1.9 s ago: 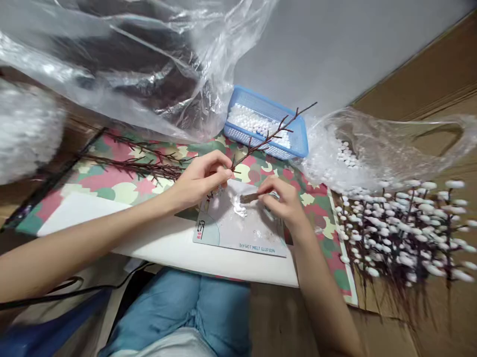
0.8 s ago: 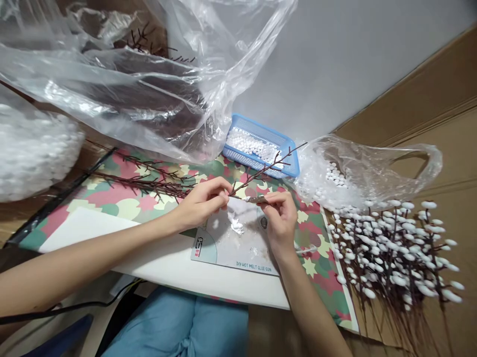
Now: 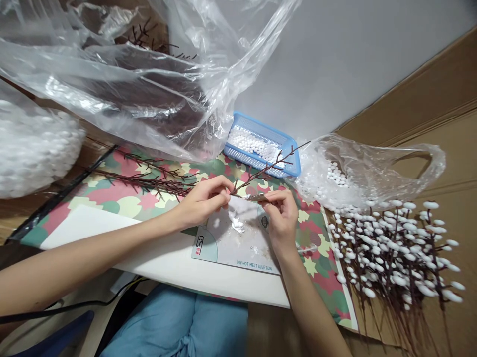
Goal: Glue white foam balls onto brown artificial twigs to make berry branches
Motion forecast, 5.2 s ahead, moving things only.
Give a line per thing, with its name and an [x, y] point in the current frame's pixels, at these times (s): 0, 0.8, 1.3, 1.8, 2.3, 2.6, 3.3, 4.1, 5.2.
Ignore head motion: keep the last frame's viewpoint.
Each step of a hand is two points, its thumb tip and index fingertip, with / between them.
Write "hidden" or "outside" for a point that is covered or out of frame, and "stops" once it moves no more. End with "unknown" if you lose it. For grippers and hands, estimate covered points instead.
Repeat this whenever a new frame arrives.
brown artificial twig: [257, 176] [256, 177] [256, 177] [257, 179] [255, 182] stops
small cardboard glue applicator: [261, 198] [259, 199] [261, 198] [273, 196] [270, 194] [271, 195] [269, 195] [293, 194] [287, 193]
right hand: [264, 202]/[266, 201] [264, 203]/[266, 202] [267, 202]/[268, 201] [276, 200]/[279, 199] [276, 200]/[278, 199] [275, 200]/[278, 199] [274, 200]/[277, 199] [292, 200]/[299, 200] [289, 199]/[294, 199]

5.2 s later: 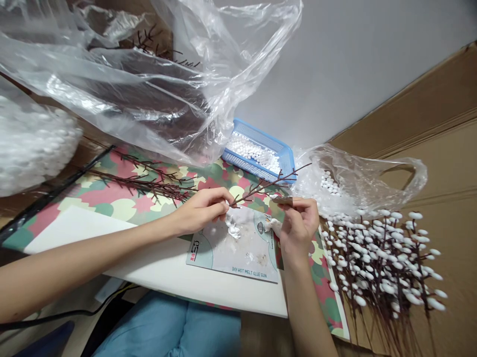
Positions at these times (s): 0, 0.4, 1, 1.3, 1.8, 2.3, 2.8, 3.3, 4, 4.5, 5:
small cardboard glue applicator: [283, 200] [293, 200] [290, 199] [289, 199] [288, 200] [287, 200] [295, 200] [308, 199] [304, 198] [302, 198] [316, 198]
right hand: [285, 206]/[290, 206] [292, 206]/[298, 207] [292, 207]/[297, 205] [289, 206]/[294, 205] [289, 205]/[293, 205] [288, 206]/[292, 205] [295, 207]/[301, 206] [307, 206]/[315, 207] [306, 206]/[311, 206] [302, 205]/[308, 205] [316, 208]/[323, 207]

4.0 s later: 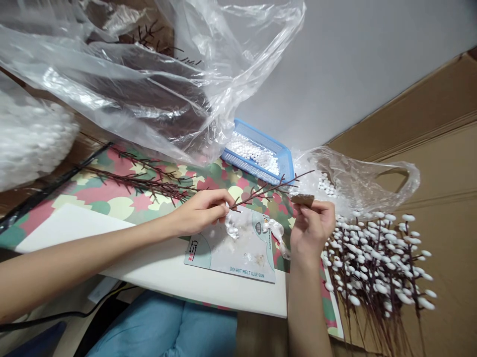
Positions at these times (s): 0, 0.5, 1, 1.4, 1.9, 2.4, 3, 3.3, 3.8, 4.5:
small cardboard glue applicator: [303, 199] [301, 199] [314, 200] [314, 200] [311, 200] [313, 200] [312, 200] [311, 201] [318, 200] [317, 199]
right hand: [304, 207]/[310, 207] [300, 206]/[307, 206] [314, 209]/[321, 208] [313, 209]/[320, 209] [310, 208]/[317, 208] [313, 209]/[320, 208] [312, 208]/[319, 209] [311, 208]/[317, 209] [319, 208]/[325, 209] [318, 206]/[323, 208]

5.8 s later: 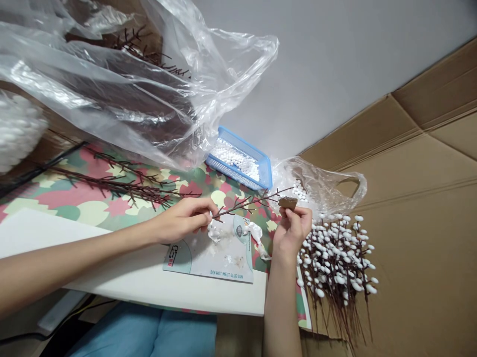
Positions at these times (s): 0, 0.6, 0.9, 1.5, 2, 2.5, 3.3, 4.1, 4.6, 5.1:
brown artificial twig: [238, 206] [238, 202] [235, 193] [234, 192] [234, 192] [233, 192] [234, 189] [257, 165] [301, 83] [302, 87]
small cardboard glue applicator: [288, 203] [287, 202] [249, 215] [227, 227] [226, 230] [221, 235] stops
left hand: [212, 219]/[215, 221] [212, 215]/[214, 218] [211, 209]/[213, 211] [210, 208]/[212, 209] [211, 209]/[211, 210] [210, 209]/[211, 209] [208, 206]/[211, 208] [239, 189]/[230, 192] [284, 117]/[282, 123] [281, 120]/[278, 127]
right hand: [289, 209]/[293, 212] [289, 209]/[292, 211] [256, 213]/[257, 210] [235, 225]/[236, 223] [234, 228]/[236, 230] [233, 240]/[227, 243] [236, 241]/[234, 233] [292, 209]/[285, 209] [293, 179]/[296, 179] [302, 168]/[306, 165]

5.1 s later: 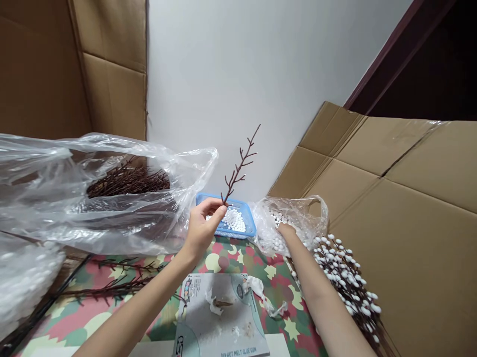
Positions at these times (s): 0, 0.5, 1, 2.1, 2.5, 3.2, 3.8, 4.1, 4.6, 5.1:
brown artificial twig: [231, 186] [238, 192] [240, 193] [245, 197] [246, 198] [245, 198] [239, 195] [226, 194] [219, 192] [223, 194]
white foam ball: hidden [266, 200] [244, 213] [247, 218] [247, 220] [245, 220] [241, 214] [234, 217] [223, 214] [224, 223]
left hand: [226, 207]/[228, 209] [235, 213]/[233, 217] [237, 216]/[234, 223] [234, 218]/[235, 223] [233, 219]/[235, 225] [235, 219]/[237, 225] [227, 213]/[228, 211] [225, 207]/[225, 213] [218, 202]/[218, 211] [222, 204]/[220, 213]
right hand: [272, 209]/[274, 205] [265, 198]/[264, 199] [246, 217]/[249, 211] [245, 220]/[253, 221] [245, 222]/[252, 222] [243, 223]/[250, 222] [239, 218]/[244, 217] [232, 222]/[234, 220] [223, 218]/[225, 216] [223, 212]/[223, 214]

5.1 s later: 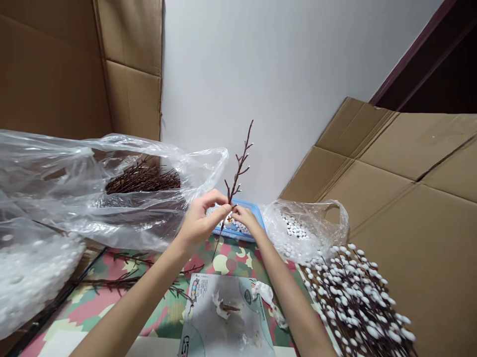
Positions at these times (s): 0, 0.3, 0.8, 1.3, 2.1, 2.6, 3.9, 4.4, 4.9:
brown artificial twig: [232, 194] [243, 201] [249, 207] [249, 209] [248, 210] [235, 211] [230, 216] [225, 214] [219, 212]
white foam ball: [233, 225] [233, 231] [241, 237] [244, 239] [244, 237] [246, 241] [229, 242] [229, 240] [224, 237]
white foam ball: hidden [252, 213] [254, 218] [254, 221] [252, 219] [245, 218] [236, 223] [233, 218] [228, 214]
left hand: [231, 205]/[229, 214] [243, 215]/[239, 223] [249, 220]/[244, 228] [244, 220]/[244, 228] [247, 219]/[244, 228] [236, 214]/[236, 208] [237, 211]/[230, 220] [230, 209]/[222, 216] [226, 205]/[219, 212]
right hand: [232, 213]/[232, 214] [255, 210]/[253, 213] [256, 218]/[254, 221] [256, 220]/[257, 225] [256, 219]/[255, 224] [248, 215]/[246, 221] [238, 223]/[239, 225] [237, 209]/[237, 213] [231, 213]/[233, 213]

